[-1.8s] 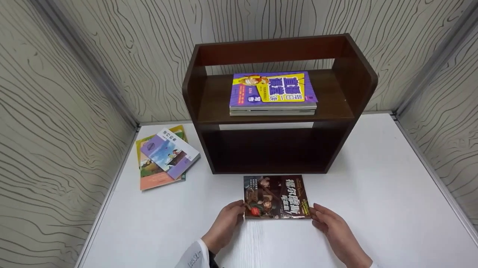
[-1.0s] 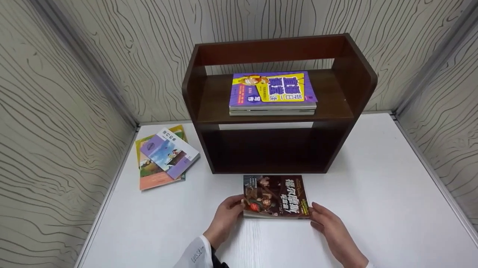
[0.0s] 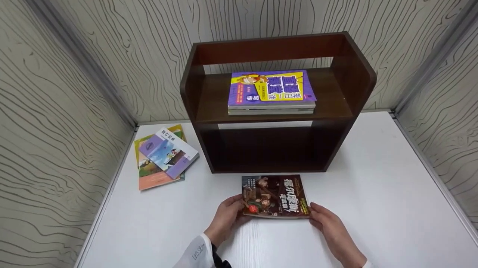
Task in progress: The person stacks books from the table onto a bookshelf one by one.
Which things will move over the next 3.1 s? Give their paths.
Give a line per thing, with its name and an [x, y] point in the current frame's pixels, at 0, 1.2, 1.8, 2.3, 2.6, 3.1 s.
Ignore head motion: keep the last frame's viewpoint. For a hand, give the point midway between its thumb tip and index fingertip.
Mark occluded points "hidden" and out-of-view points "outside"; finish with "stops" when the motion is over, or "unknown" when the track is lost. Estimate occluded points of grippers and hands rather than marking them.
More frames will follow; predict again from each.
brown Sherlock Holmes book: [274, 196] [275, 192] [277, 183] [281, 172] [283, 159] [280, 101]
left hand: [250, 204] [250, 204] [248, 197] [245, 187] [241, 175] [234, 120]
right hand: [317, 213] [313, 205] [318, 198] [329, 189] [341, 178] [338, 121]

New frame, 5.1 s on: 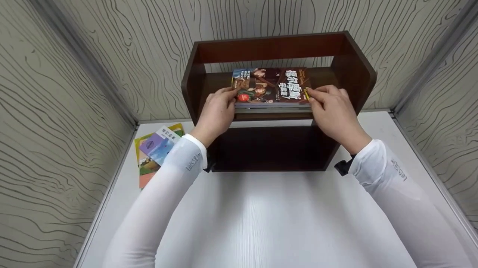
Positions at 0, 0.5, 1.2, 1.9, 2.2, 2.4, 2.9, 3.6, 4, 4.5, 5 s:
purple and white book: [161, 147] [161, 147] [161, 147] [170, 151] [171, 155] [173, 162] [173, 169] [207, 204] [250, 211] [285, 220] [279, 215]
left hand: [244, 101] [249, 156] [197, 181] [185, 177] [187, 182] [189, 188] [178, 182] [212, 216] [243, 221] [273, 224] [272, 212]
right hand: [313, 100] [317, 115] [286, 188] [259, 208] unknown

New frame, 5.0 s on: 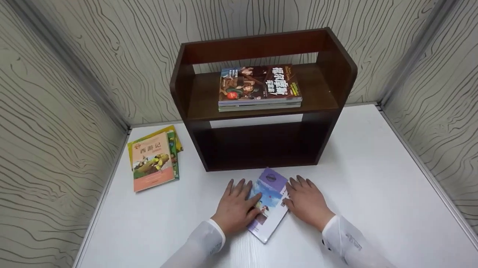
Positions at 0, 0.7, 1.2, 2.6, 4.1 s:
purple and white book: [267, 205] [265, 202] [268, 199] [262, 148] [262, 149]
left hand: [267, 208] [243, 222] [245, 215] [245, 167] [179, 192]
right hand: [291, 198] [303, 209] [307, 205] [293, 161] [241, 207]

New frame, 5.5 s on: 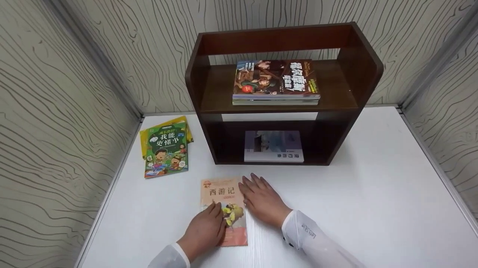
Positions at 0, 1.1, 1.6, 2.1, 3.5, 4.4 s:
peach Journey to the West book: [224, 211] [273, 188] [277, 187] [278, 186] [275, 144] [273, 144]
left hand: [230, 221] [268, 195] [254, 196] [253, 197] [251, 157] [254, 161]
right hand: [248, 198] [304, 206] [316, 201] [318, 201] [308, 156] [304, 160]

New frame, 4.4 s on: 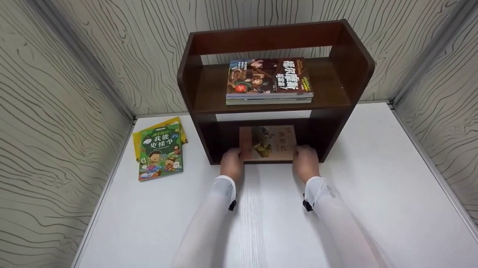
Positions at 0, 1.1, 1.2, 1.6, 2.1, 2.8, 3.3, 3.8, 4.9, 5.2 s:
green cartoon book: [161, 151] [160, 152] [160, 152] [161, 152] [164, 162] [170, 175] [184, 199] [201, 213] [253, 193] [265, 189]
left hand: [249, 161] [177, 177] [173, 176] [170, 176] [177, 190] [177, 193] [187, 216] [200, 225] [252, 197] [263, 193]
right hand: [299, 158] [254, 184] [247, 186] [223, 197] [226, 203] unknown

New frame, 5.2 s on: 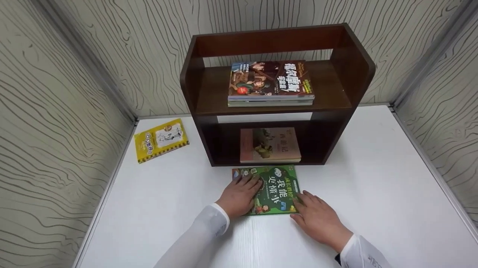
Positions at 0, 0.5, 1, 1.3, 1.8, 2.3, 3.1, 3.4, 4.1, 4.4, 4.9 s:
green cartoon book: [266, 191] [271, 190] [272, 192] [274, 192] [279, 191] [280, 180] [271, 141] stops
left hand: [264, 195] [257, 198] [246, 202] [248, 205] [249, 200] [248, 192] [243, 155] [243, 152] [247, 156] [247, 164] [202, 172]
right hand: [299, 213] [307, 207] [316, 205] [319, 205] [323, 204] [323, 198] [310, 158] [306, 153] [306, 158] [302, 157] [270, 186]

